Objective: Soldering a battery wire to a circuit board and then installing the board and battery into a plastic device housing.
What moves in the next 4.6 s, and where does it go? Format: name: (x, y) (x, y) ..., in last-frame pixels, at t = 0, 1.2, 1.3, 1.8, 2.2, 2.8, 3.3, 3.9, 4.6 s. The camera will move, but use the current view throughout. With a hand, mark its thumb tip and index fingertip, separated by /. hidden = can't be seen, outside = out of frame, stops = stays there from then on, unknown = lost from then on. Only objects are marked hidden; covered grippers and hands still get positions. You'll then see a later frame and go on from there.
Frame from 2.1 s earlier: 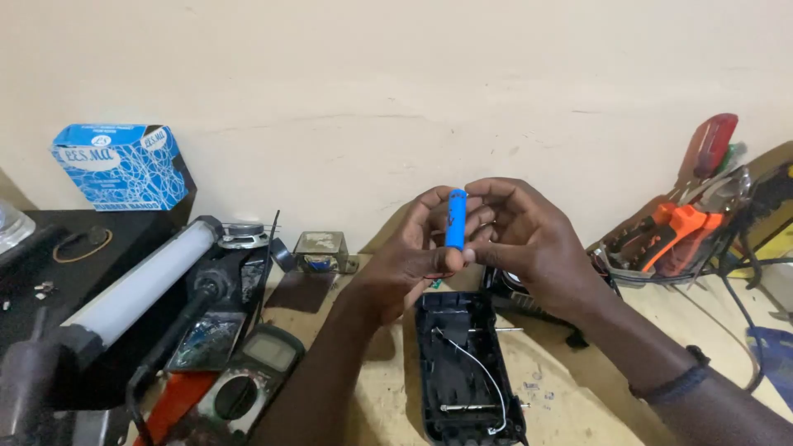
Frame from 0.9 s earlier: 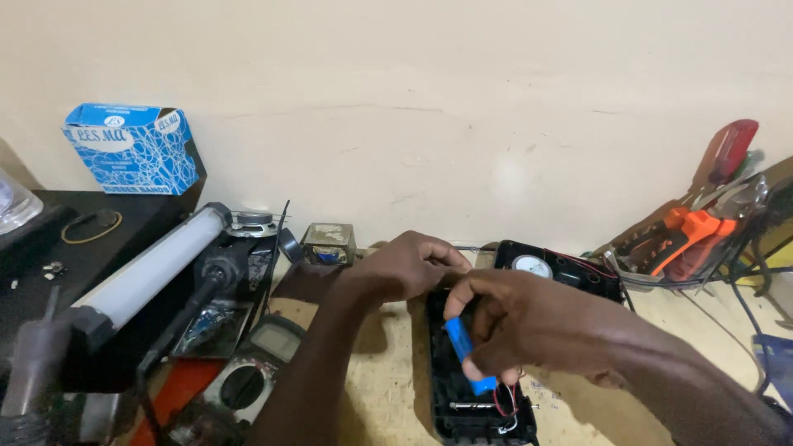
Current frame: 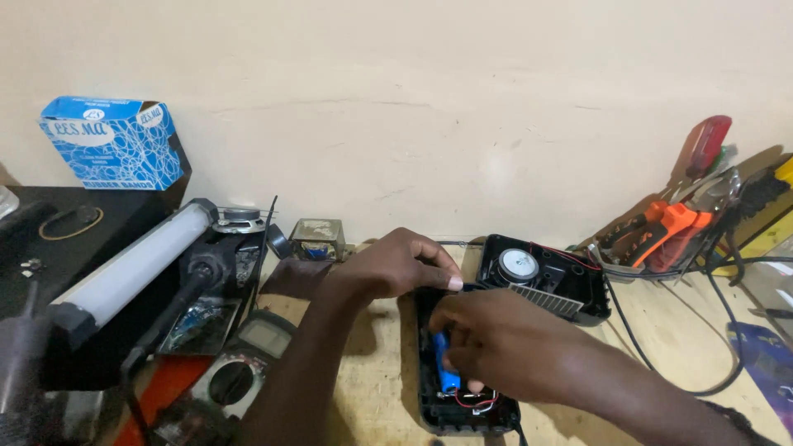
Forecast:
left hand: (463, 283)/(459, 284) (466, 285)/(459, 286) (464, 285)/(460, 284) (461, 281)/(461, 285) (433, 275)/(461, 270) (450, 277)/(454, 287) (452, 277)/(455, 277) (460, 331)/(471, 316) (418, 273)/(419, 247)
right hand: (449, 352)/(434, 347) (444, 362)/(456, 374) (437, 363)/(446, 373) (447, 358)/(451, 372) (447, 313)/(437, 325) (451, 351)/(460, 352) (482, 337)/(480, 334) (512, 279)/(507, 276) (511, 248)/(497, 244)

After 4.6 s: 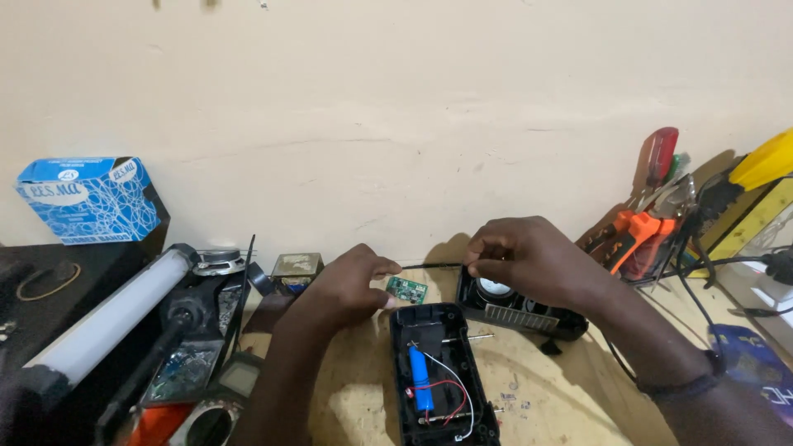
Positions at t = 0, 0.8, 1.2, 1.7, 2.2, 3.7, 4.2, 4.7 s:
small green circuit board: (406, 290) (407, 291) (409, 294) (416, 285) (414, 360) (425, 358) stops
left hand: (397, 298)/(398, 270) (395, 305)/(399, 280) (396, 299)/(400, 291) (404, 285)/(409, 278) (404, 344)/(415, 335) (403, 335)/(423, 335) stops
right hand: (480, 267)/(466, 264) (461, 403)/(455, 416) (422, 404)/(410, 378) (463, 334)/(431, 335) (446, 334)/(436, 328) (449, 323)/(430, 315) (446, 337)/(438, 327) (441, 343)/(438, 332)

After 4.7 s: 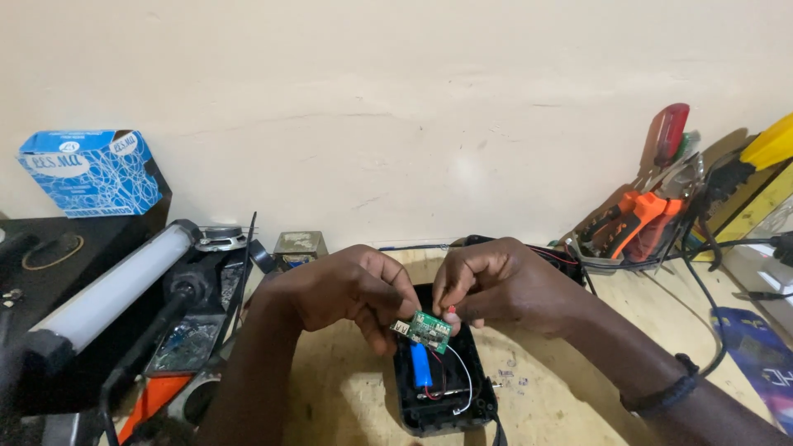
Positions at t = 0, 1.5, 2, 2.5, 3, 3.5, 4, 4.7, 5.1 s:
small green circuit board: (424, 331) (419, 334) (421, 332) (423, 318) (419, 300) (429, 308) stops
left hand: (406, 309)/(422, 310) (404, 312)/(418, 313) (405, 310)/(417, 313) (403, 302)/(415, 302) (406, 281)/(410, 285) (413, 288)/(419, 295) stops
right hand: (442, 321)/(439, 310) (446, 314)/(429, 321) (447, 315)/(430, 324) (435, 281)/(428, 278) (438, 285)/(434, 277) (434, 296)/(436, 291) (438, 297)/(448, 297) (435, 312)/(431, 298) (433, 311)/(432, 307)

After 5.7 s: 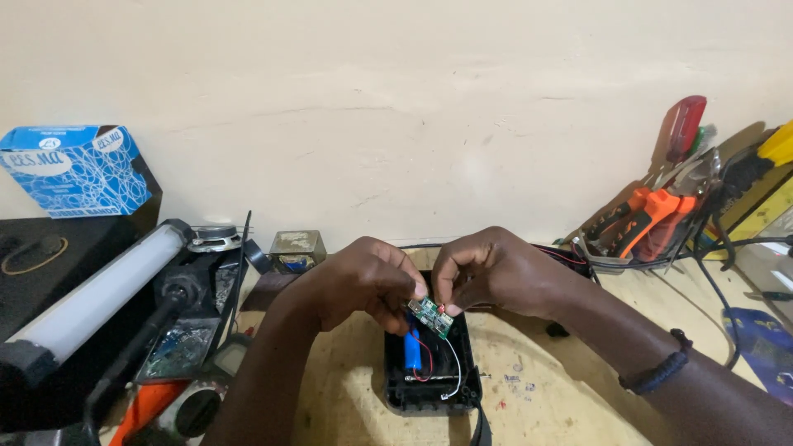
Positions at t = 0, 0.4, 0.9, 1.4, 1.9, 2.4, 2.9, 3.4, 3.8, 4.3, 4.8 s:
small green circuit board: (431, 317) (431, 317) (429, 309) (426, 302) (426, 302) (423, 301) (423, 300) (423, 299) (424, 299) (421, 295) (418, 288)
left hand: (421, 290)/(427, 297) (420, 292)/(426, 297) (411, 288)/(422, 290) (416, 281)/(417, 284) (418, 280)/(416, 283) (416, 277)/(415, 283) (414, 275)/(412, 282) (416, 274)/(412, 281) (416, 274)/(412, 282) (416, 268)/(409, 277) (415, 264)/(408, 272)
right hand: (440, 314)/(438, 304) (438, 317)/(431, 304) (437, 306)/(429, 294) (435, 297)/(425, 287) (432, 299)/(421, 283) (433, 291)/(423, 283) (430, 287)/(426, 289) (432, 280)/(428, 287) (430, 280)/(426, 286) (434, 279)/(425, 282) (428, 314)/(430, 279)

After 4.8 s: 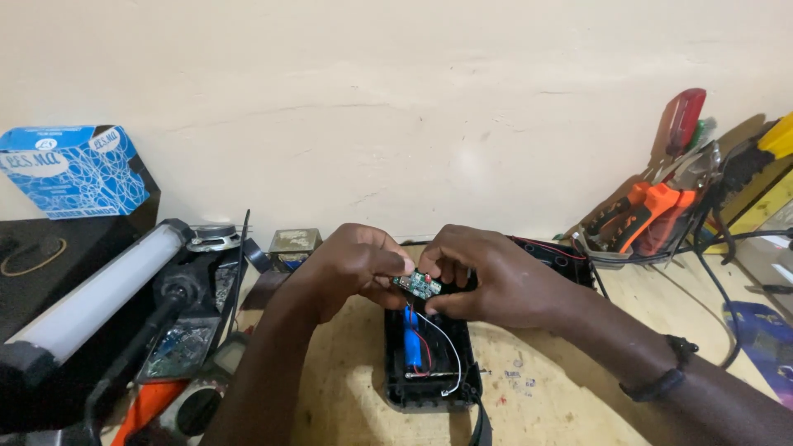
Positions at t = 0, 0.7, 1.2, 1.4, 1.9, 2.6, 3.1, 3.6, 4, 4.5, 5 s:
small green circuit board: (418, 285) (418, 284) (417, 283) (417, 282) (417, 284) (416, 286) (415, 288) (411, 287) (406, 279) (402, 279) (416, 302)
white wire with connector: (455, 351) (455, 351) (455, 351) (455, 351) (455, 351) (455, 351) (455, 351) (455, 351) (449, 384) (446, 318) (451, 294)
left hand: (414, 261)/(408, 269) (413, 261)/(407, 270) (411, 258)/(407, 269) (406, 260)/(404, 269) (407, 260)/(409, 269) (407, 264)/(410, 271) (411, 265)/(411, 272) (395, 270)/(398, 272) (393, 260)/(397, 270) (388, 261)/(391, 269) (403, 276)/(399, 284)
right hand: (428, 311)/(429, 275) (430, 309)/(430, 276) (437, 307)/(431, 275) (435, 309)/(433, 275) (439, 308)/(426, 275) (438, 307)/(424, 278) (433, 311)/(424, 278) (454, 281)/(451, 272) (445, 387)/(438, 391) (460, 312)/(455, 315) (447, 277)/(440, 262)

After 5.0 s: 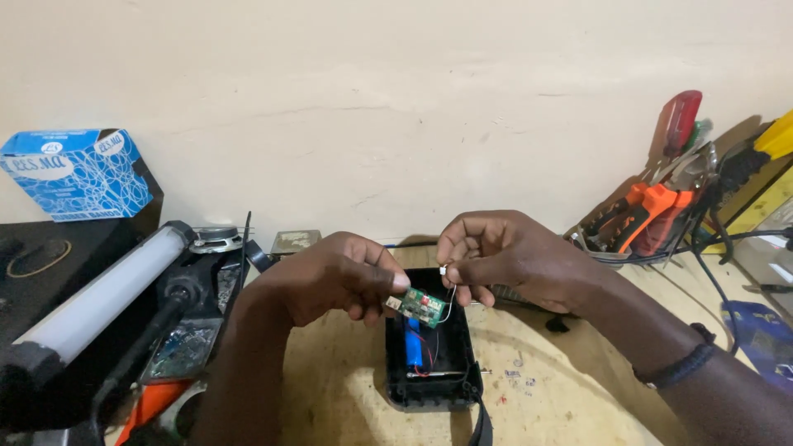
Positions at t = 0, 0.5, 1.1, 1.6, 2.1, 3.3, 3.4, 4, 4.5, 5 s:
small green circuit board: (418, 306) (425, 318) (430, 317) (434, 322) (434, 321) (432, 315) (433, 318) (428, 321) (428, 318) (424, 313)
white wire with connector: (452, 297) (457, 312) (454, 303) (444, 305) (437, 338) (437, 334) (437, 335) (427, 301) (429, 299) (433, 332)
left hand: (404, 281)/(401, 288) (414, 296)/(411, 300) (414, 307)/(414, 304) (416, 312)/(416, 308) (415, 309)/(419, 307) (418, 291)/(429, 284) (419, 292)/(428, 285) (423, 295)/(423, 284) (421, 292)/(422, 280) (416, 288)/(422, 282)
right hand: (448, 281)/(440, 266) (450, 296)/(442, 290) (456, 292)/(445, 286) (439, 294)/(435, 288) (440, 304)/(434, 300) (438, 297)/(422, 293) (435, 301)/(421, 293) (428, 293)/(419, 288) (431, 292)/(423, 290) (437, 299)/(427, 293)

